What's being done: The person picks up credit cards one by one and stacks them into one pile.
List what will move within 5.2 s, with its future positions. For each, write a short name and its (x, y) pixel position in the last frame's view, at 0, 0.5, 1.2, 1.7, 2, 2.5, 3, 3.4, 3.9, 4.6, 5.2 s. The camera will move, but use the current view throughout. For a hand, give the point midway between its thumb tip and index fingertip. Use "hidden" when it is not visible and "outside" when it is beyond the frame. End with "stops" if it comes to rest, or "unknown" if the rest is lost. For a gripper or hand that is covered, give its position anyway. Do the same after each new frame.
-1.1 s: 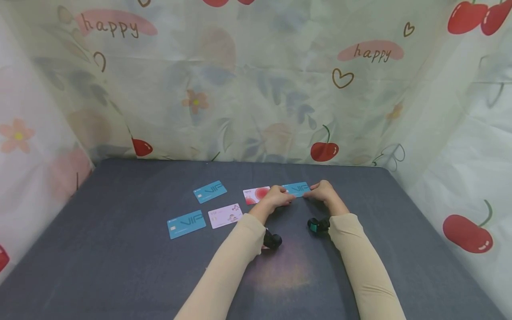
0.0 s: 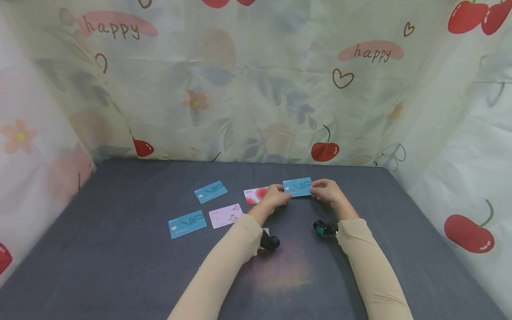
blue VIP card: (298, 187) (293, 185) (286, 185) (283, 188) (281, 190) (276, 192) (273, 194) (268, 197) (263, 201) (257, 208) (252, 214)
left hand: (287, 190) (281, 188) (273, 185) (270, 187) (267, 189) (262, 192) (259, 195) (254, 197) (249, 201) (242, 207) (238, 212)
right hand: (310, 186) (305, 183) (298, 184) (295, 186) (293, 188) (289, 190) (285, 193) (281, 195) (276, 199) (270, 205) (267, 211)

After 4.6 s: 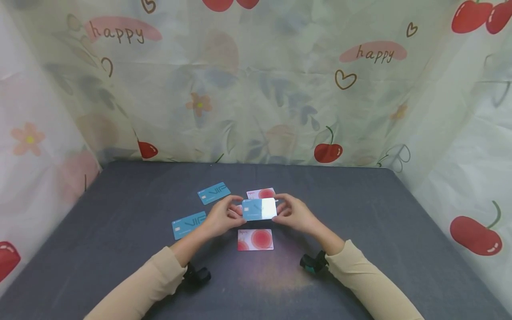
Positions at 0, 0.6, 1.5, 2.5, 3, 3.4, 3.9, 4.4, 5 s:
blue VIP card: (259, 209) (255, 215) (254, 221) (253, 228) (255, 232) (255, 234) stops
left hand: (245, 208) (241, 213) (240, 219) (240, 226) (240, 229) (241, 232) (241, 233) stops
right hand: (273, 206) (269, 212) (268, 219) (269, 226) (269, 229) (270, 231) (270, 233) stops

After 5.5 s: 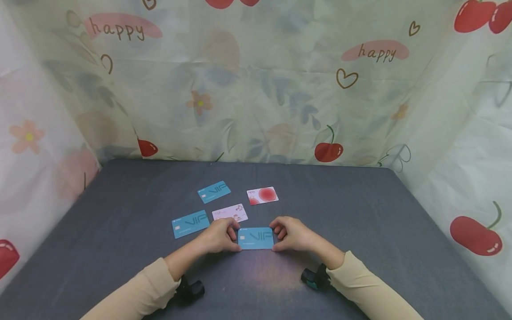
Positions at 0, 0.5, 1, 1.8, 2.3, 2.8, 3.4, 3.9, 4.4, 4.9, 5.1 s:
right hand: (271, 235) (271, 236) (271, 235) (271, 235) (270, 232) (271, 222) (273, 213) (276, 203) (276, 197) (274, 192) (274, 192)

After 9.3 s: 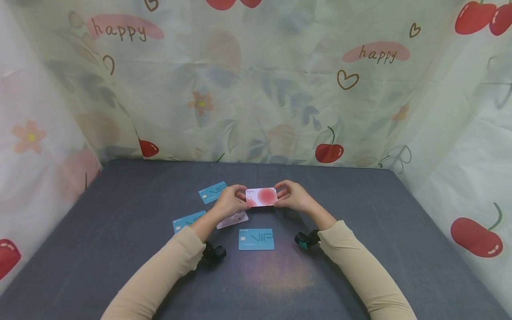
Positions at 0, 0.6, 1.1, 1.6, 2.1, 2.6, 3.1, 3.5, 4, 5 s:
pink card with red circle: (262, 197) (261, 199) (260, 201) (258, 204) (257, 206) (256, 209) (255, 211) (254, 213) (254, 215) (254, 220)
left hand: (248, 196) (248, 198) (247, 200) (245, 204) (243, 206) (242, 208) (240, 211) (240, 213) (239, 215) (240, 218)
right hand: (274, 195) (274, 196) (273, 198) (271, 201) (271, 203) (270, 206) (269, 208) (269, 210) (268, 212) (269, 217)

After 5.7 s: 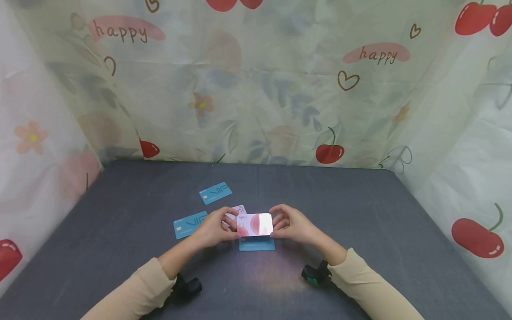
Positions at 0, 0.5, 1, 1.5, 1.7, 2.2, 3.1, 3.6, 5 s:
pink card with red circle: (254, 225) (255, 228) (256, 231) (256, 233) (256, 234) (256, 234) (257, 236) stops
left hand: (240, 222) (240, 224) (241, 227) (242, 230) (241, 231) (242, 231) (242, 234) stops
right hand: (270, 222) (270, 225) (271, 228) (271, 231) (271, 231) (271, 231) (271, 234) stops

